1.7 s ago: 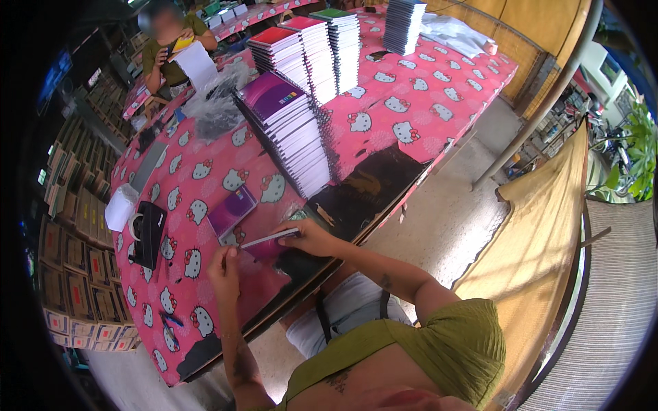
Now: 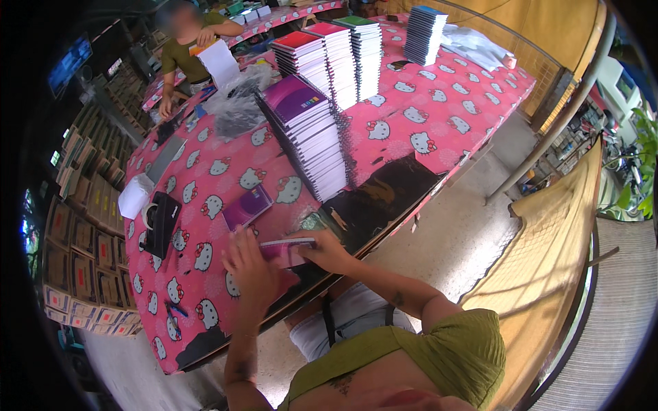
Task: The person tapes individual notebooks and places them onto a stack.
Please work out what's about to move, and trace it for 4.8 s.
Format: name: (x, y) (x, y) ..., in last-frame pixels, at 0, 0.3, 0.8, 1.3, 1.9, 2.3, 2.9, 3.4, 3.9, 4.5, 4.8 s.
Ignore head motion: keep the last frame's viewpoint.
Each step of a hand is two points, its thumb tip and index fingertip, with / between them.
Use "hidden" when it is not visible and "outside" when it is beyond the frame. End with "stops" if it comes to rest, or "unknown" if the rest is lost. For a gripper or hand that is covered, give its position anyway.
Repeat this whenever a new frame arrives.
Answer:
purple spiral notebook: (285, 252) (292, 253) (296, 253) (292, 251) (298, 254) (285, 250) (281, 263) (300, 256) (302, 258) (275, 153) (294, 91)
left hand: (275, 258)/(256, 239) (276, 252)/(253, 232) (276, 259)/(269, 248) (272, 252)/(263, 236) (302, 261)/(264, 234) (322, 277)/(287, 248) (326, 278)/(294, 250) (298, 255)/(291, 246) (300, 258)/(292, 248) (273, 130)/(271, 99) (281, 77)/(276, 68)
right hand: (297, 250)/(287, 240) (299, 251)/(290, 239) (306, 250)/(297, 241) (302, 248)/(294, 238) (297, 255)/(290, 245) (297, 253)/(288, 243) (304, 260)/(291, 250) (298, 261)/(292, 251) (314, 247)/(310, 242) (300, 158)/(302, 109) (305, 83)/(314, 66)

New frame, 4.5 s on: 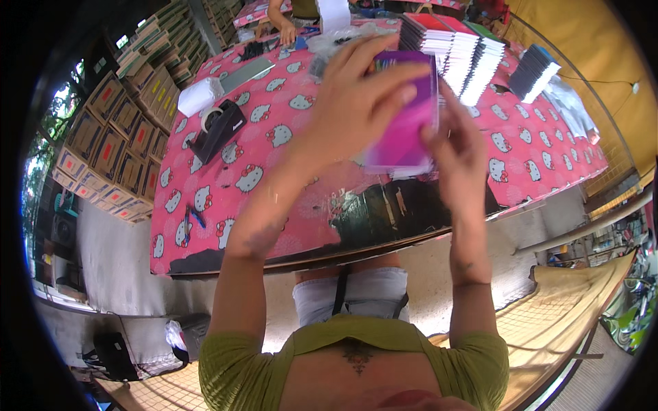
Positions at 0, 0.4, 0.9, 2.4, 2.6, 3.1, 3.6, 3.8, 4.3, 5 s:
purple spiral notebook: (401, 113) (417, 67) stops
purple spiral notebook: (317, 151) (317, 151) (316, 150) (347, 202) (346, 201) (346, 203) (356, 209) (367, 200) (373, 191) (364, 214)
left hand: (407, 91)/(418, 64) (410, 48)/(407, 38) (313, 169)/(315, 155) (303, 195)/(306, 183) (307, 203)/(309, 189) (316, 201)/(315, 190) (339, 201)/(338, 187) (354, 202)/(343, 171) (353, 206)/(342, 170) (353, 225)/(334, 187)
right hand: (419, 130)/(434, 88) (431, 65)/(442, 55) (377, 185)/(374, 165) (358, 209)/(353, 196) (358, 208)/(352, 195) (358, 210)/(354, 199) (370, 211)/(366, 200) (375, 205)/(373, 193) (388, 197)/(388, 185) (372, 219)/(369, 205)

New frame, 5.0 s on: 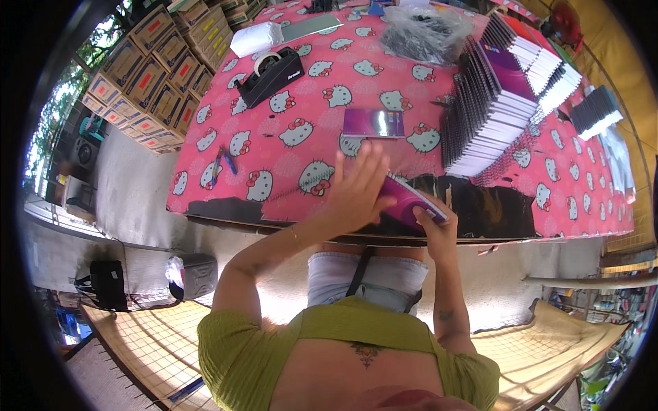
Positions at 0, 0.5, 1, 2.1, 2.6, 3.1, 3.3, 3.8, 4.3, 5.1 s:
purple spiral notebook: (411, 202) (410, 207) (392, 197) (399, 209) (403, 210) (409, 210) (406, 215) (418, 216) (507, 66) (508, 70)
purple spiral notebook: (373, 123) (373, 123) (373, 123) (373, 123) (373, 123) (373, 123) (373, 123) (373, 123) (373, 123) (393, 172)
left hand: (395, 210)/(385, 166) (392, 222)/(387, 177) (397, 229)/(393, 184) (409, 240)/(410, 199) (406, 220)/(409, 198) (403, 206)/(407, 196) (403, 209)/(407, 198) (417, 207)/(420, 195) (481, 64)/(496, 63) (401, 211)/(397, 167)
right hand: (415, 208)/(415, 193) (407, 210)/(404, 193) (400, 206)/(398, 190) (396, 212)/(396, 202) (394, 210)/(395, 196) (424, 215)/(422, 205) (424, 212)/(424, 208) (433, 198)/(438, 196) (524, 102)/(528, 90) (400, 236)/(405, 200)

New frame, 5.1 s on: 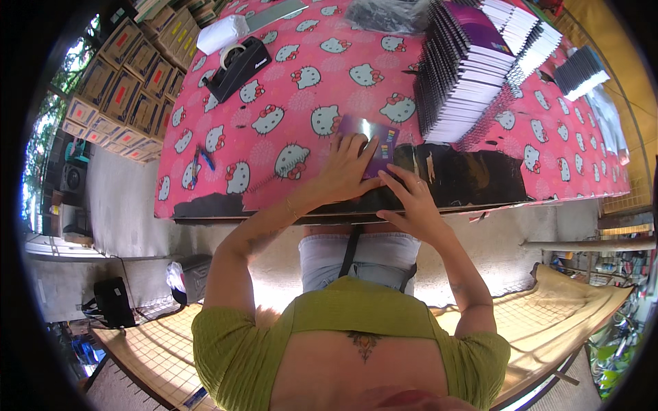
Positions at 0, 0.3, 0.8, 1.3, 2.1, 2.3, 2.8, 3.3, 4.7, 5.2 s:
purple spiral notebook: (370, 146) (363, 191) (363, 186) (362, 186) (366, 184) (369, 182) (363, 184) (363, 186) (366, 182) (378, 180)
left hand: (384, 185)/(376, 140) (364, 220)/(373, 188) (308, 158)/(304, 145) (317, 187)/(318, 178) (334, 181)/(334, 165) (337, 179)/(339, 163) (324, 167)/(328, 168) (322, 165)/(326, 173) (337, 177)/(338, 163) (367, 194)/(351, 153)
right hand: (384, 210)/(385, 173) (386, 219)/(380, 198) (374, 189)/(378, 177) (373, 188)/(372, 179) (376, 188)/(372, 179) (377, 186)/(373, 177) (377, 190)/(373, 180) (377, 191)/(373, 181) (377, 186)/(377, 176) (383, 180)/(386, 169)

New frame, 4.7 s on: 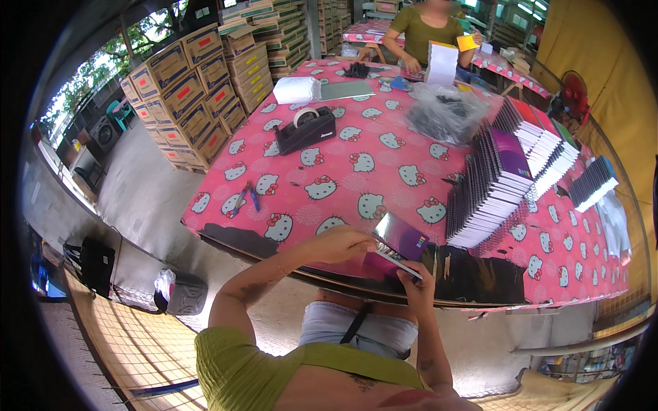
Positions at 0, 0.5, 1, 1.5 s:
purple spiral notebook: (393, 266) (404, 266) (406, 262) (399, 263)
left hand: (370, 256)/(373, 245) (391, 276)/(388, 239) (397, 278)/(391, 234) (397, 276)/(391, 230)

